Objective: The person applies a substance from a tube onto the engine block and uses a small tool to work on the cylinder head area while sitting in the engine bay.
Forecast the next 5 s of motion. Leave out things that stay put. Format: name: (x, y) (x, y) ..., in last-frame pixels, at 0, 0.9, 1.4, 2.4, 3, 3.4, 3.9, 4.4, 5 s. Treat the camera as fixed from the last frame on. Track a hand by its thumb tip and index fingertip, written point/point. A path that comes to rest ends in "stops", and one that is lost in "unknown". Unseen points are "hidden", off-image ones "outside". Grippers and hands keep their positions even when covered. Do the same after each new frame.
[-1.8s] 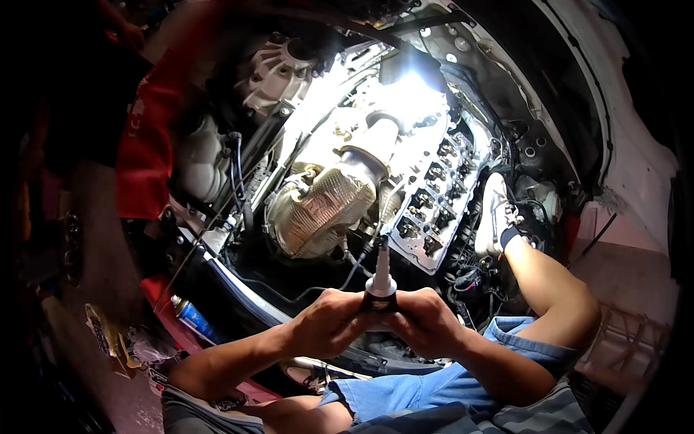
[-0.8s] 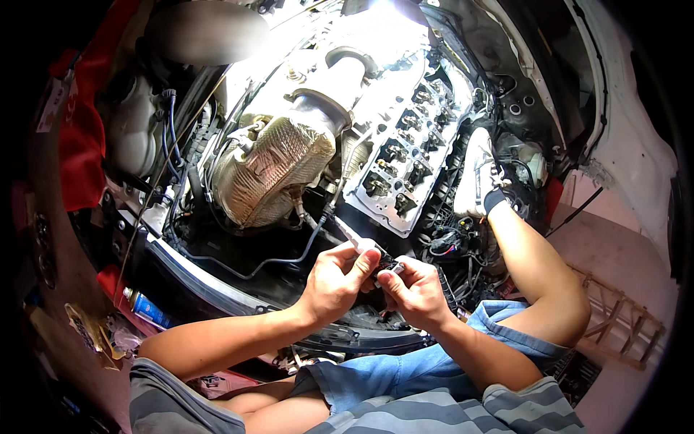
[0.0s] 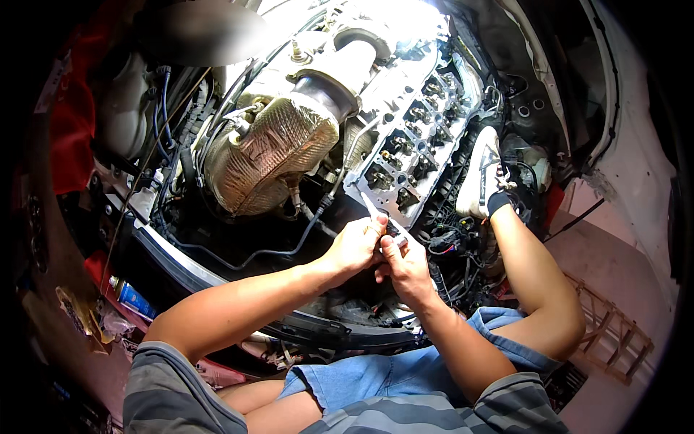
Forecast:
black sealant tube with white nozzle: (383, 226) (378, 220) (377, 220) (377, 226) (380, 229) (383, 230) (383, 239) (388, 228) (399, 204)
left hand: (385, 216)/(394, 238) (374, 212)/(385, 228) (376, 210)/(386, 227) (376, 217)/(383, 237) (380, 224)/(387, 240) (383, 226)/(390, 240) (386, 230)/(391, 249) (380, 191)/(379, 195) (384, 175)/(391, 169)
right hand: (385, 240)/(379, 226) (381, 222)/(369, 229) (384, 215)/(372, 227) (382, 224)/(374, 238) (384, 229)/(378, 242) (386, 230)/(380, 243) (389, 236)/(379, 249) (364, 247)/(359, 244) (370, 215)/(359, 209)

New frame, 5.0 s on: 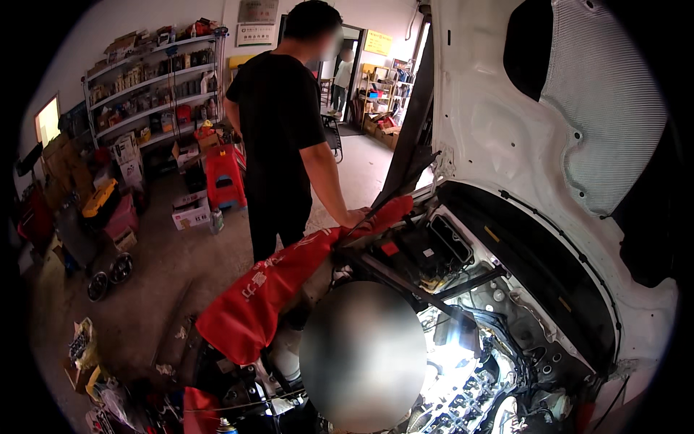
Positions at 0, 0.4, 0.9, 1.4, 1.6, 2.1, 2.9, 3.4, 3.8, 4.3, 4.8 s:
black sealant tube with white nozzle: outside (441, 425) (442, 431) outside outside outside outside outside (459, 422) (433, 422) (423, 418)
left hand: (429, 428)/(433, 427) outside/(438, 433) outside outside outside outside outside outside (373, 338)/(334, 282) outside/(430, 429) outside/(422, 433)
right hand: outside outside outside outside outside outside outside outside outside/(437, 433) (432, 433)/(435, 420) outside/(423, 433)

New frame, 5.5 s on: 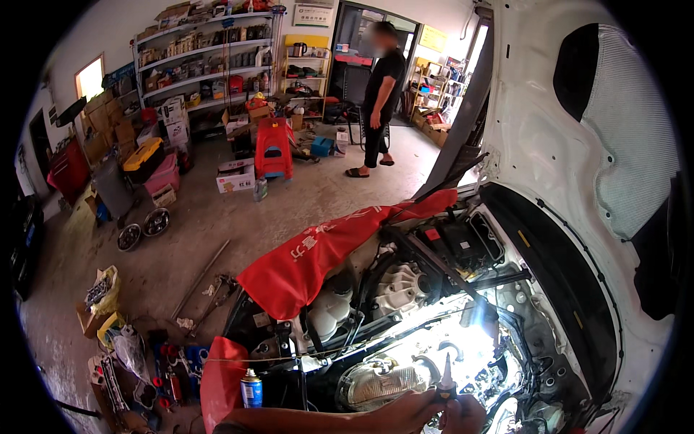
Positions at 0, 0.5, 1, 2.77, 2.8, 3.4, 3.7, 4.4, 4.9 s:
black sealant tube with white nozzle: (446, 390) (435, 384) (390, 382) (325, 411) (324, 414) (344, 414) (341, 415) (322, 415) (307, 408)
left hand: (448, 404)/(457, 397) (437, 394)/(442, 382) (384, 384)/(405, 391) (304, 421)/(288, 422) (304, 418)/(290, 423) (303, 409)/(302, 412) (303, 414)/(301, 413) (241, 418)/(273, 411) (224, 423)/(247, 416)
right hand: (451, 401)/(446, 404) (444, 394)/(436, 400) (394, 392)/(384, 395) (316, 418)/(322, 413) (316, 420)/(322, 416) (334, 421)/(339, 416) (332, 421)/(337, 414) (315, 422)/(324, 420) (302, 417)/(317, 416)

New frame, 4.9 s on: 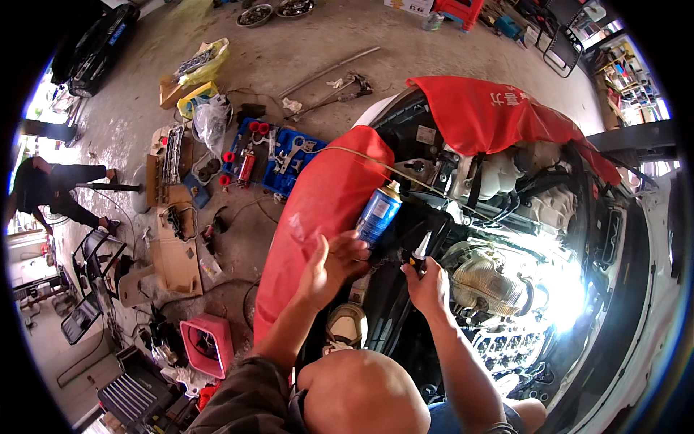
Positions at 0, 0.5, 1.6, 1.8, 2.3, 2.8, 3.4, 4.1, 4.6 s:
black sealant tube with white nozzle: (418, 259) (404, 255) (396, 244) (397, 244) stops
left hand: (320, 236)/(353, 237) (340, 250)/(341, 242) (403, 246)/(393, 240) (402, 251)/(393, 241) (373, 249)/(373, 237) (307, 232)/(289, 216) (348, 226)/(316, 198) (347, 233)/(315, 202) (345, 232)/(313, 202)
right hand: (404, 266)/(419, 274) (395, 262)/(409, 264) (507, 249)/(487, 257) (515, 252)/(487, 246) (525, 252)/(479, 222) (434, 246)/(444, 226) (413, 280)/(432, 280) (398, 304)/(418, 288) (398, 308)/(418, 290)

